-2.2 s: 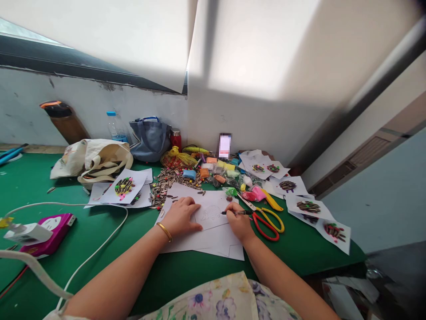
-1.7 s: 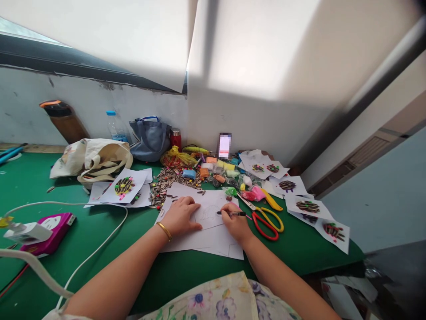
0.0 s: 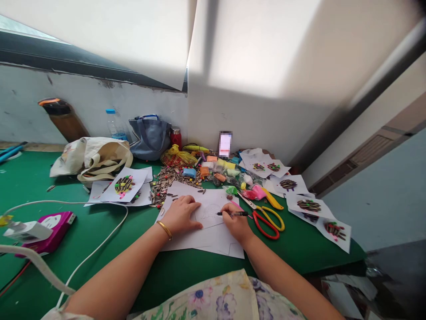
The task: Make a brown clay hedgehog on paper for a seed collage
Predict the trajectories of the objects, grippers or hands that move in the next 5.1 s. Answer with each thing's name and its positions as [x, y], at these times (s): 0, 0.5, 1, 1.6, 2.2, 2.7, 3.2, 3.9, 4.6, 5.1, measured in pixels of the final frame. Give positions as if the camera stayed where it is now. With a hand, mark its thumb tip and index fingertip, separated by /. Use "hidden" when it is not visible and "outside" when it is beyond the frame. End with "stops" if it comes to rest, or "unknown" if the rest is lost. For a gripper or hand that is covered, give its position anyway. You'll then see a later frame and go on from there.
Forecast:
left hand: [202, 228]/[202, 206] [202, 228]/[203, 207] [199, 225]/[202, 205] [198, 224]/[202, 204] [198, 224]/[202, 205] [198, 224]/[203, 205] [198, 224]/[203, 205] [199, 225]/[203, 205] [189, 205]/[187, 201] [187, 202]/[188, 202]
right hand: [225, 212]/[222, 214] [228, 206]/[226, 204] [228, 205]/[225, 205] [228, 209]/[227, 211] [228, 210]/[226, 212] [228, 210]/[226, 212] [228, 210]/[226, 212] [230, 209]/[227, 211] [229, 205]/[227, 206] [228, 205]/[224, 204]

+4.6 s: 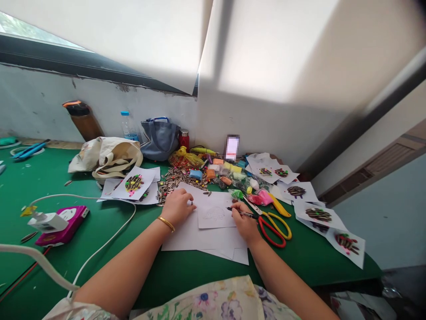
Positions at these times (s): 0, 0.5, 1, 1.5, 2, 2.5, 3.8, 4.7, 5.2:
black pen: [240, 212] [242, 214] [232, 216] [240, 218] [240, 218] hidden [238, 217] [243, 206] [243, 206]
green clay in plastic wrap: [236, 195] [236, 195] [236, 195] [236, 195] [237, 186] [213, 208] [221, 191] stops
white clay in plastic wrap: [254, 184] [254, 184] [254, 184] [254, 184] [254, 184] [254, 184] [254, 184] [253, 181] [241, 179]
left hand: [194, 206]/[192, 202] [192, 203]/[193, 203] [205, 231]/[211, 208] [206, 231]/[211, 207] [207, 225]/[211, 209] [211, 212]/[211, 206] [209, 234]/[212, 207] [209, 235]/[212, 206] [213, 226]/[215, 207]
right hand: [234, 208]/[232, 209] [234, 209]/[230, 207] [228, 216]/[223, 205] [242, 207]/[232, 203] [239, 191]/[235, 188] [214, 209]/[210, 208] [237, 200]/[236, 200] [253, 182]/[256, 179] [245, 182]/[244, 176]

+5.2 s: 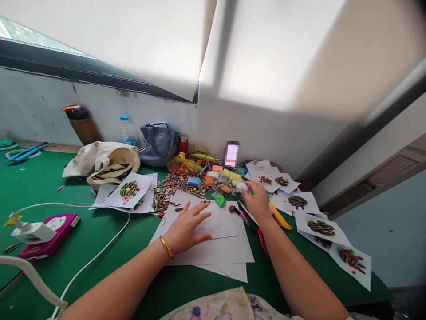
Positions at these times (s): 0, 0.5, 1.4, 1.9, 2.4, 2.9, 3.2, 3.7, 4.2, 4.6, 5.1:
white clay in plastic wrap: [241, 188] [212, 216] [212, 220] [212, 222] [217, 220] [217, 224] stops
left hand: [210, 238]/[213, 217] [205, 219]/[206, 216] [204, 219]/[212, 214] [207, 222]/[209, 218] [207, 223]/[216, 218] [208, 227]/[213, 226] [210, 225]/[211, 225] [210, 227]/[208, 223] [209, 226]/[205, 228] [211, 227]/[214, 220] [210, 228]/[213, 228]
right hand: [245, 191]/[244, 184] [215, 220]/[211, 209] [214, 224]/[210, 214] [212, 225]/[207, 220] [214, 225]/[212, 216] [216, 227]/[213, 228] [216, 225]/[214, 225] [216, 225]/[213, 223] [215, 224]/[212, 223] [216, 225]/[212, 224] [215, 226]/[213, 228]

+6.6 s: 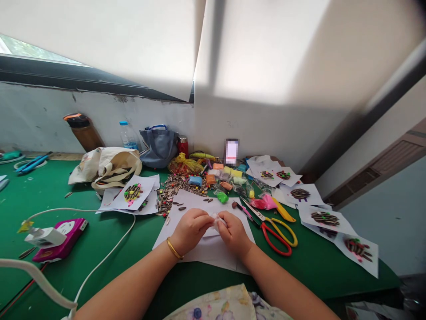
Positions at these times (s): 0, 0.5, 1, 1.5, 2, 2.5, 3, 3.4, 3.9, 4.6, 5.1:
left hand: [212, 222]/[215, 222] [210, 221]/[213, 220] [209, 220]/[215, 217] [209, 219]/[211, 218] [211, 220]/[213, 218] [210, 220]/[212, 218] [209, 218]/[212, 216] [206, 215]/[211, 210] [205, 211]/[206, 213] [208, 216]/[213, 213] [213, 221]/[217, 218]
right hand: [219, 221]/[216, 222] [218, 223]/[215, 221] [218, 222]/[216, 220] [216, 223]/[214, 219] [217, 224]/[213, 217] [216, 226]/[210, 215] [217, 224]/[211, 213] [219, 222]/[214, 209] [221, 220]/[217, 205] [218, 222]/[214, 207] [216, 225]/[210, 211]

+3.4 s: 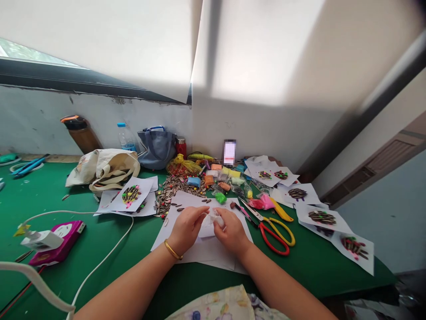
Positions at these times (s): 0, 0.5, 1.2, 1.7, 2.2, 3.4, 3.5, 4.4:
left hand: [204, 216]/[209, 210] [203, 212]/[205, 213] [206, 217]/[211, 214] [211, 222]/[215, 219] [208, 220]/[207, 218] [210, 222]/[212, 222] [209, 222]/[211, 222] [209, 218]/[211, 217]
right hand: [217, 222]/[213, 210] [219, 220]/[216, 206] [216, 223]/[212, 208] [214, 226]/[208, 211] [215, 224]/[210, 208] [215, 223]/[212, 221] stops

